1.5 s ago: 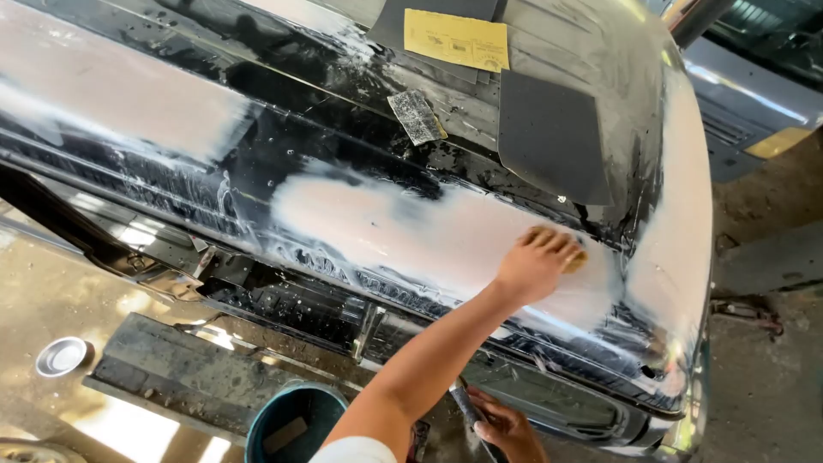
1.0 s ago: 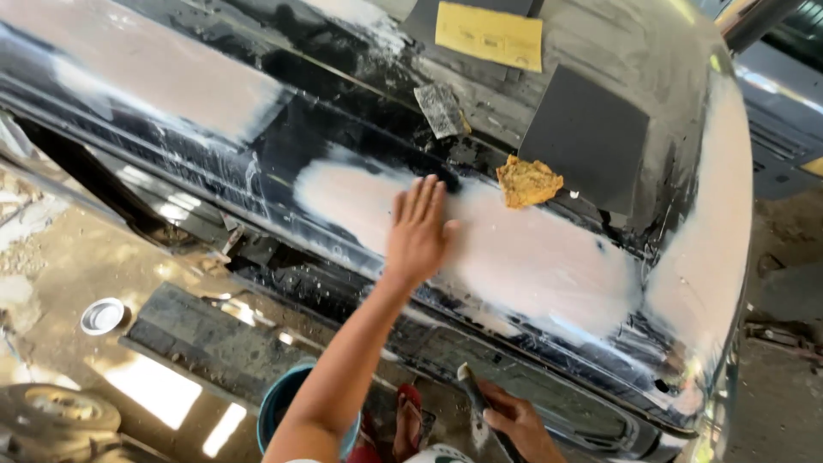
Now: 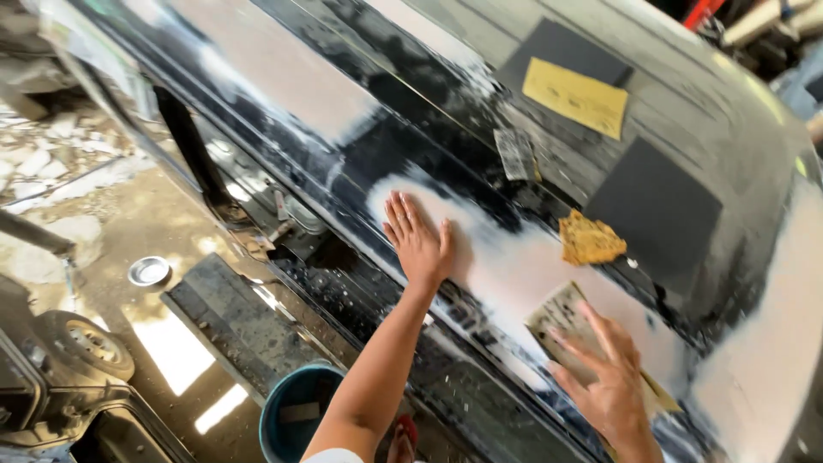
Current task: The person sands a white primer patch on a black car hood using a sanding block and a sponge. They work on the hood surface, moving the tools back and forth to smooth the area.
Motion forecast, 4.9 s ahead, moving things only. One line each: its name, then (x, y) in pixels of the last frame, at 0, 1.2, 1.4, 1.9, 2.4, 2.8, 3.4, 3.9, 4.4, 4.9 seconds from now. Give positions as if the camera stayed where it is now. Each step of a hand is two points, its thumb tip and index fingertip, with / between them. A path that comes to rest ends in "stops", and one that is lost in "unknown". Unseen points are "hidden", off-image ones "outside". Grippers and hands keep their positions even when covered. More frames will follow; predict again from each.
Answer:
off-white sanding block with sandpaper: (595, 360) (620, 354) (618, 354) (619, 355) (619, 353) (617, 354) (616, 354) (455, 277) (422, 255) (436, 265)
left hand: (446, 219)/(403, 194) (537, 288)/(511, 240) (486, 250)/(476, 209) (496, 254)/(472, 210) (411, 185)/(365, 165) (486, 260)/(437, 239) (516, 322)/(468, 290) (329, 221)/(342, 224) (329, 214)/(346, 217) (331, 216)/(351, 219)
right hand: (551, 363)/(554, 329) (573, 359)/(597, 323) (576, 361)/(595, 323) (578, 358)/(596, 327) (576, 359)/(596, 322) (576, 360)/(596, 325) (572, 361)/(596, 321) (415, 271)/(413, 252) (390, 253)/(380, 237) (403, 265)/(394, 251)

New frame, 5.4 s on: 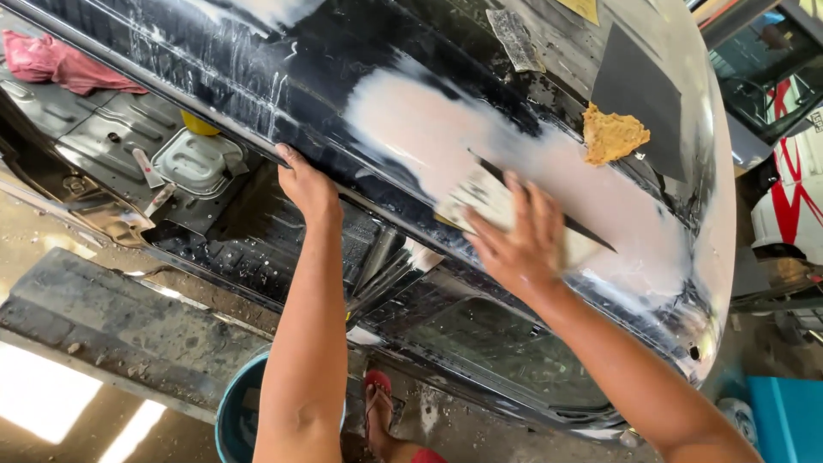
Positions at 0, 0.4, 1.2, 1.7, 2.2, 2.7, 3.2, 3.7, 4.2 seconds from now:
off-white sanding block with sandpaper: (518, 220) (518, 219) (509, 195) (500, 196) (660, 262) (663, 257) (665, 256) (664, 258) (553, 234)
left hand: (281, 158)/(306, 164) (282, 157)/(305, 161) (279, 145)/(300, 152) (282, 145)/(303, 149) (286, 118)/(221, 109) (567, 229)/(507, 210) (468, 142)/(399, 148) (478, 156)/(412, 156) (345, 192)/(341, 183)
right hand: (471, 222)/(466, 207) (473, 221)/(465, 206) (462, 204)/(458, 183) (452, 197)/(445, 178) (616, 266)/(626, 242) (618, 262)/(637, 231) (618, 262)/(636, 232) (618, 264)/(637, 232) (505, 242)/(499, 218)

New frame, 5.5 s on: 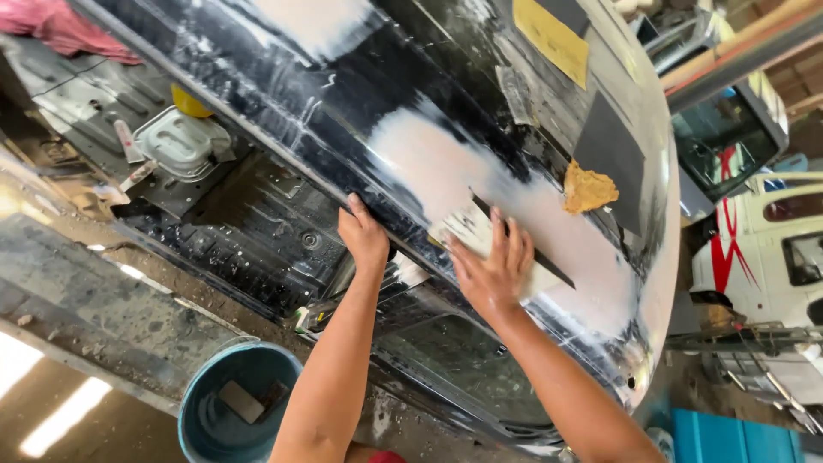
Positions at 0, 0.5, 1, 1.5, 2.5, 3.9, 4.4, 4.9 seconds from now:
off-white sanding block with sandpaper: (495, 248) (463, 221) (485, 240) (488, 243) (463, 218) (513, 260) (480, 227) (596, 312)
left hand: (348, 203)/(364, 208) (344, 202)/(357, 199) (348, 205)/(357, 202) (347, 204)/(363, 207) (345, 203)/(360, 205) (343, 201)/(362, 210) (348, 195)/(359, 204) (339, 191)/(288, 180)
right hand: (454, 247)/(447, 238) (416, 218)/(410, 207) (443, 238)/(439, 231) (447, 243)/(439, 229) (426, 222)/(417, 209) (472, 257)/(468, 247) (435, 223)/(431, 214) (565, 301)/(574, 286)

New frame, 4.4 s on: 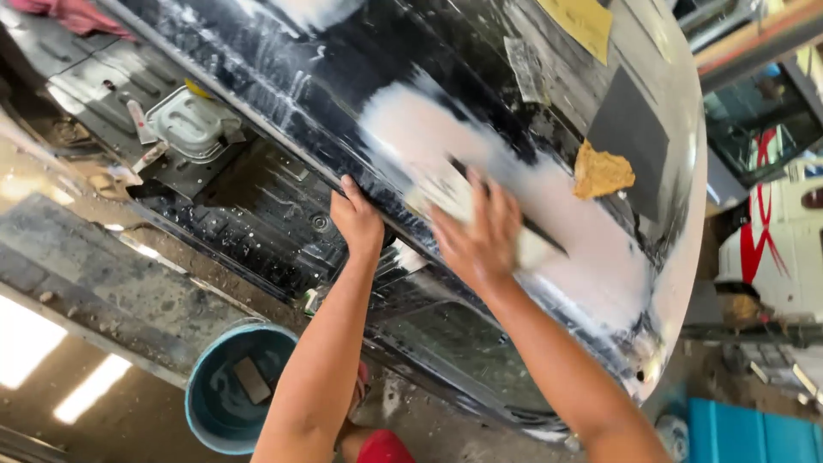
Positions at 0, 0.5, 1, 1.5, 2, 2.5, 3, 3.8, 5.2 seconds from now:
off-white sanding block with sandpaper: (481, 219) (605, 310) (604, 301) (605, 301) (607, 303) (607, 302) (607, 304) (609, 306) (570, 275)
left hand: (346, 182)/(358, 191) (333, 177)/(279, 166) (542, 286)/(505, 246) (448, 201)/(405, 176) (474, 231)/(433, 204) (501, 260)/(466, 229) (475, 266)/(458, 233) (434, 264)/(402, 247) (410, 220)/(400, 223)
right hand: (433, 213)/(429, 204) (573, 297)/(582, 282) (570, 291)/(582, 276) (570, 294)/(582, 279) (569, 296)/(584, 279) (569, 294)/(583, 278) (570, 293)/(580, 280) (573, 298)/(581, 283) (530, 265)/(534, 258)

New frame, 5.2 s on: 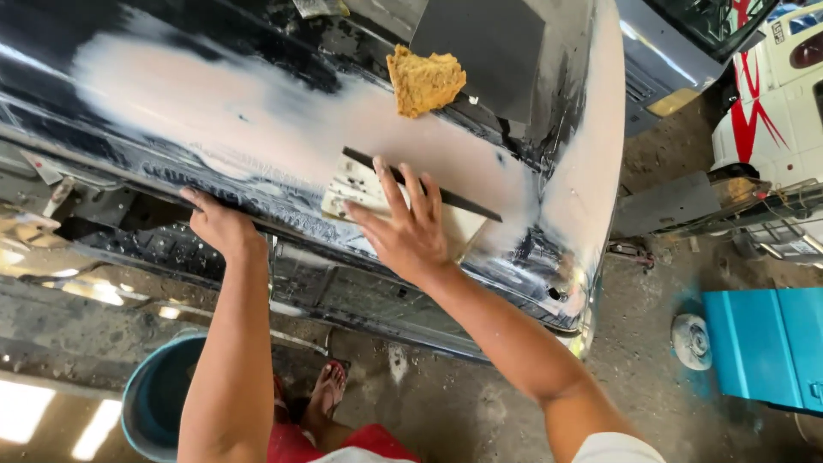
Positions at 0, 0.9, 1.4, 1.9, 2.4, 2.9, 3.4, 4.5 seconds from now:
off-white sanding block with sandpaper: (405, 212) (381, 195) (438, 197) (473, 244) (529, 273) (509, 270) (446, 252) (376, 210)
left hand: (199, 195)/(219, 200) (198, 187)/(229, 194) (200, 186)/(230, 195) (198, 191)/(230, 201) (197, 191)/(230, 201) (193, 195)/(227, 205) (180, 196)/(204, 229) (195, 184)/(209, 196)
right hand: (360, 212)/(351, 203) (334, 201)/(322, 194) (394, 210)/(379, 196) (431, 254)/(420, 247) (494, 278)/(484, 274) (468, 273)/(495, 248) (395, 249)/(415, 217) (346, 217)/(317, 210)

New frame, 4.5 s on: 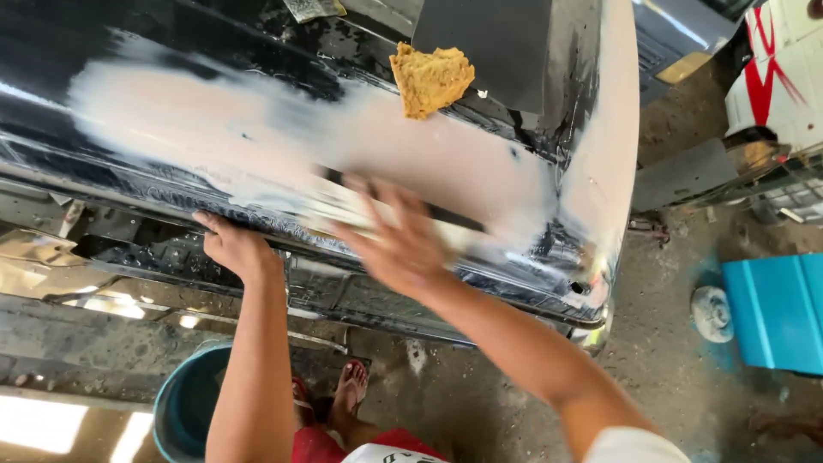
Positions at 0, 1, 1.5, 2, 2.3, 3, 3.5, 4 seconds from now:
off-white sanding block with sandpaper: (391, 220) (382, 156) (405, 157) (430, 177) (570, 240) (521, 249) (370, 191) (337, 145)
left hand: (206, 207)/(220, 216) (206, 211)/(231, 213) (193, 219)/(224, 231) (200, 213)/(231, 236) (200, 213)/(228, 242) (195, 220)/(227, 241) (211, 211)/(241, 215) (208, 221)/(240, 219)
right hand: (361, 229)/(332, 225) (339, 185)/(323, 166) (368, 182)/(356, 162) (393, 207)/(381, 175) (528, 240)/(533, 217) (472, 255)/(486, 242) (318, 216)/(305, 203) (294, 174)/(276, 146)

